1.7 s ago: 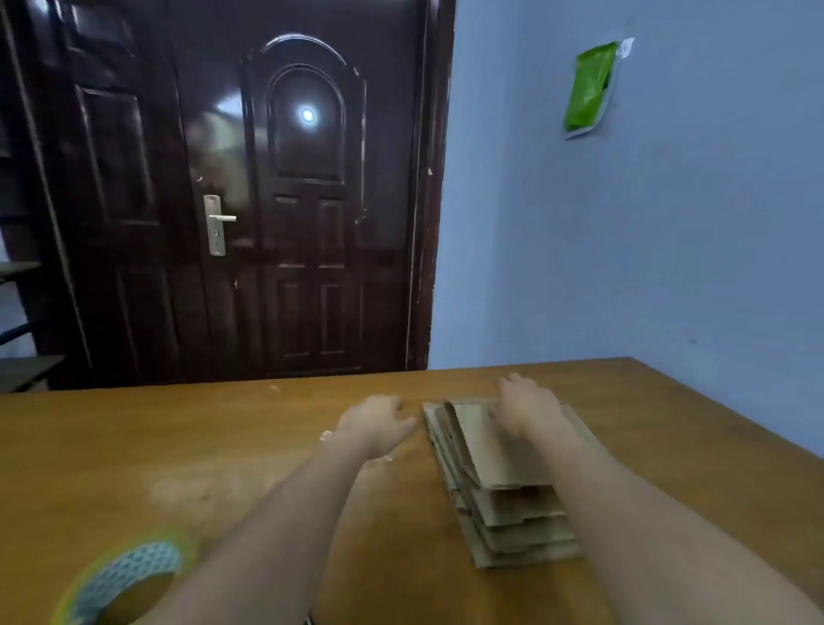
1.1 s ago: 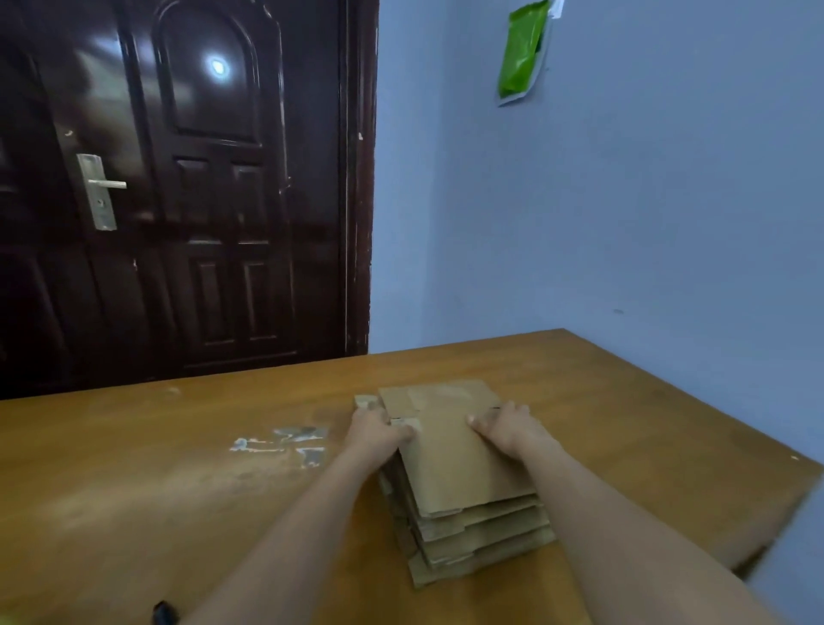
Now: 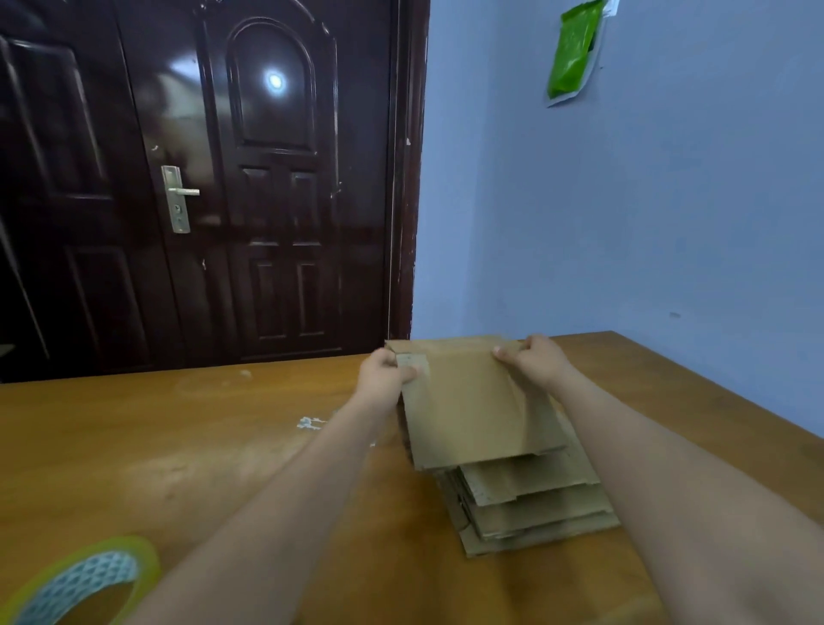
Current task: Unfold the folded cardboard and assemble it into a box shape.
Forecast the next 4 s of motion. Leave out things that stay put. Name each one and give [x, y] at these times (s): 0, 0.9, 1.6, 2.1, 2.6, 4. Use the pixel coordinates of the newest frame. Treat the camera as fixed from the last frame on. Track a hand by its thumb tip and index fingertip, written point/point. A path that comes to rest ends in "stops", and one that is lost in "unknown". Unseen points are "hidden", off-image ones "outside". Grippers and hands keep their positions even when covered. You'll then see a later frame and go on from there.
brown cardboard box: [474, 399] [285, 373] [223, 417] [202, 409] [205, 409] [212, 414]
left hand: [416, 373]/[407, 372] [328, 290]/[342, 271] [127, 373]/[140, 344] [112, 373]/[132, 333] [125, 407]/[145, 346] [184, 381]/[197, 383]
right hand: [491, 344]/[520, 342] [290, 344]/[346, 263] [237, 403]/[284, 335] [229, 401]/[279, 337] [224, 403]/[278, 340] [231, 400]/[261, 354]

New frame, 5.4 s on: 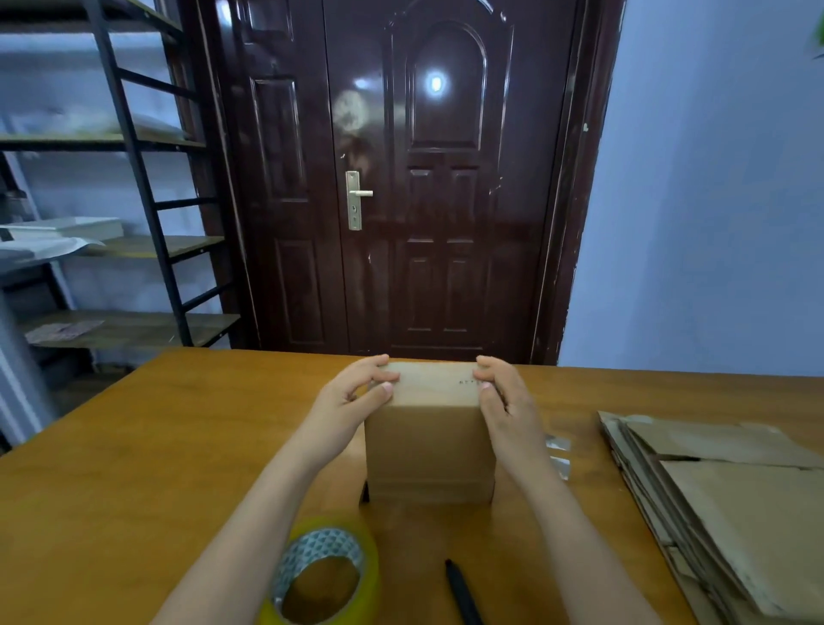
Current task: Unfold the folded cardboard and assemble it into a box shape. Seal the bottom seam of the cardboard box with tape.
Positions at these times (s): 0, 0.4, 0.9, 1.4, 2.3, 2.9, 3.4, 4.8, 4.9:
brown cardboard box: [430, 436] [431, 434] [430, 434] [432, 436] [430, 435] [410, 419] [431, 467] stops
yellow packing tape roll: [321, 575] [321, 575] [321, 575] [321, 575] [337, 572] [433, 537] [510, 409] [599, 342] [598, 367]
left hand: [391, 381]/[407, 374] [387, 375]/[404, 368] [395, 375]/[401, 364] [394, 377]/[400, 363] [393, 377]/[401, 365] [384, 346]/[393, 323] [528, 363]/[479, 363] [376, 251]/[389, 271] [379, 273]/[393, 294]
right hand: [480, 379]/[466, 371] [483, 375]/[470, 370] [377, 585]/[373, 512] [365, 619]/[370, 546] outside/[380, 609] [421, 471]/[385, 412] [457, 330]/[444, 275] [606, 282]/[612, 327] [565, 308]/[616, 331]

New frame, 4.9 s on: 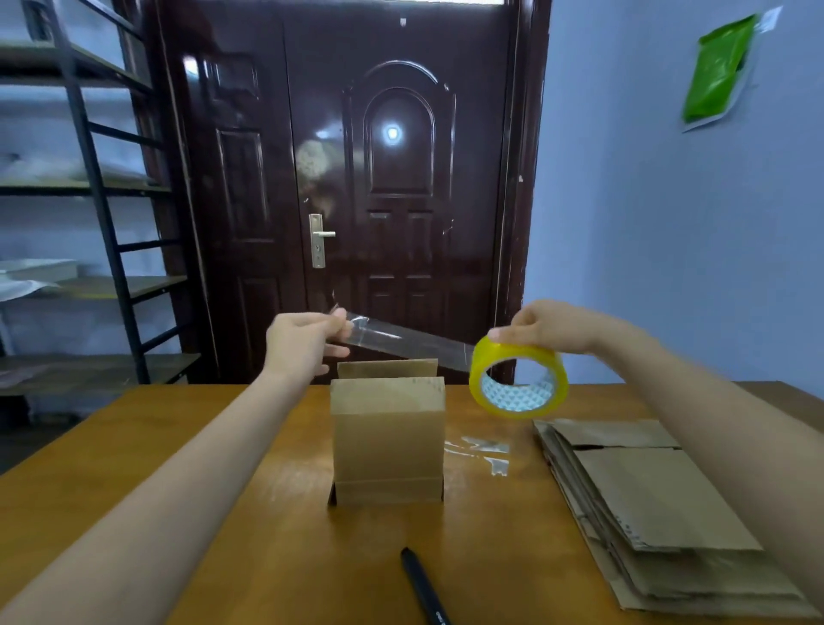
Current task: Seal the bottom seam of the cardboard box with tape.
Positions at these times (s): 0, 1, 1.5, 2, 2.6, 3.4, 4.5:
yellow packing tape roll: [518, 376] [517, 368] [511, 371] [488, 387] [475, 403] [471, 418] [472, 419]
left hand: [342, 308]/[354, 324] [356, 355]/[365, 364] [347, 354]/[359, 373] [328, 346]/[340, 370] [319, 361]/[333, 380] [321, 377]/[331, 402] [333, 391]/[339, 405]
right hand: [482, 330]/[521, 346] [471, 341]/[508, 344] [467, 343]/[505, 350] [446, 351]/[481, 364] [435, 366]/[462, 378] [426, 384]/[455, 394] [428, 388]/[456, 393]

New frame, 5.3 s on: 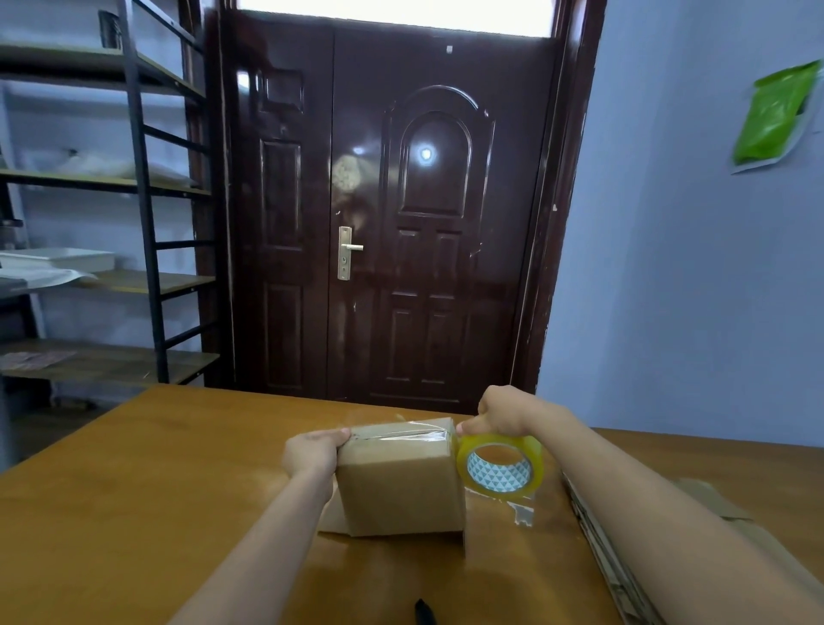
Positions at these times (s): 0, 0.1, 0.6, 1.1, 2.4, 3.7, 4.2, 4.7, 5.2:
brown cardboard box: [400, 478] [401, 479] [400, 478] [395, 477] [395, 489] [404, 499] [408, 501] [402, 501] [401, 505]
yellow packing tape roll: [500, 463] [499, 463] [496, 462] [493, 464] [494, 504] [496, 504] [505, 506] stops
black utility knife: [425, 613] [425, 613] [425, 613] [425, 613] [425, 613] [425, 613] [425, 613] [483, 599] [494, 499]
left hand: [352, 433]/[347, 436] [351, 435]/[347, 437] [337, 453]/[346, 462] [313, 440]/[323, 431] [356, 432]/[345, 449] [449, 447]/[448, 425] [449, 461]/[484, 458] [457, 468]/[484, 467] [452, 483]/[493, 472]
right hand: [452, 425]/[479, 428] [451, 425]/[479, 429] [448, 431]/[474, 436] [446, 433]/[469, 434] [464, 467]/[474, 460] [470, 456]/[474, 453] [475, 498]/[499, 528] [488, 612]/[490, 609] [501, 506]/[489, 505]

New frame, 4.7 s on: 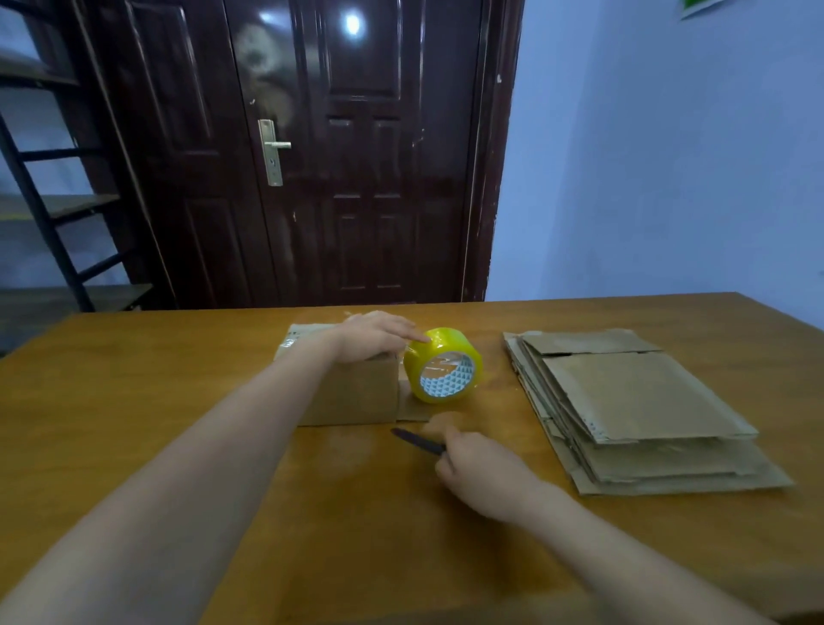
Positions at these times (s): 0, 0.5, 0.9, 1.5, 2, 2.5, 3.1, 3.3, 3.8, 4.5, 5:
black utility knife: [429, 445] [437, 362] [428, 348] [433, 351] [426, 391] [382, 470] [390, 464] stops
left hand: [401, 343]/[427, 339] [396, 356]/[436, 342] [396, 358]/[436, 344] [399, 358]/[436, 342] [399, 359]/[439, 343] [399, 358]/[435, 333] [403, 346]/[415, 325] [403, 348]/[415, 326] [414, 354]/[406, 363] [418, 375]/[409, 368] [421, 375]/[412, 368]
right hand: [435, 454]/[437, 452] [442, 367]/[432, 370] [438, 357]/[429, 359] [434, 351]/[437, 356] [433, 387]/[440, 389] [396, 470]/[368, 443] [401, 360]/[410, 326] [407, 343]/[407, 330] [434, 329]/[429, 320] [424, 325]/[414, 325] [447, 316]/[443, 319]

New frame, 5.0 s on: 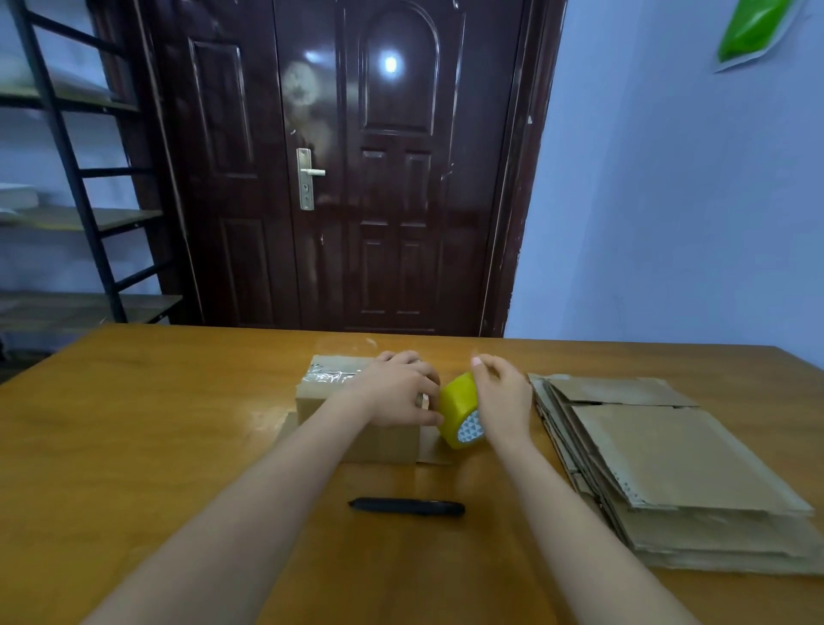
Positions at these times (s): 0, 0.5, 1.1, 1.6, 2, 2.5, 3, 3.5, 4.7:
brown cardboard box: [363, 415] [367, 415] [368, 417] [361, 411] [362, 413] [358, 402] [343, 317] [324, 342] [312, 317]
yellow packing tape roll: [465, 411] [473, 438] [463, 455] stops
left hand: [445, 416]/[436, 406] [445, 409]/[438, 402] [439, 366]/[445, 340] [339, 351]/[306, 346] [350, 358]/[340, 379] [334, 351]/[326, 348] [269, 300]/[278, 264] [291, 375]/[267, 340] [296, 354]/[269, 329]
right hand: [475, 357]/[470, 359] [501, 438]/[502, 431] [527, 413]/[504, 417] [377, 351]/[427, 333] [377, 369]/[425, 351] [406, 340]/[386, 372] [398, 310]/[405, 301] [369, 365]/[376, 310] [362, 363]/[372, 335]

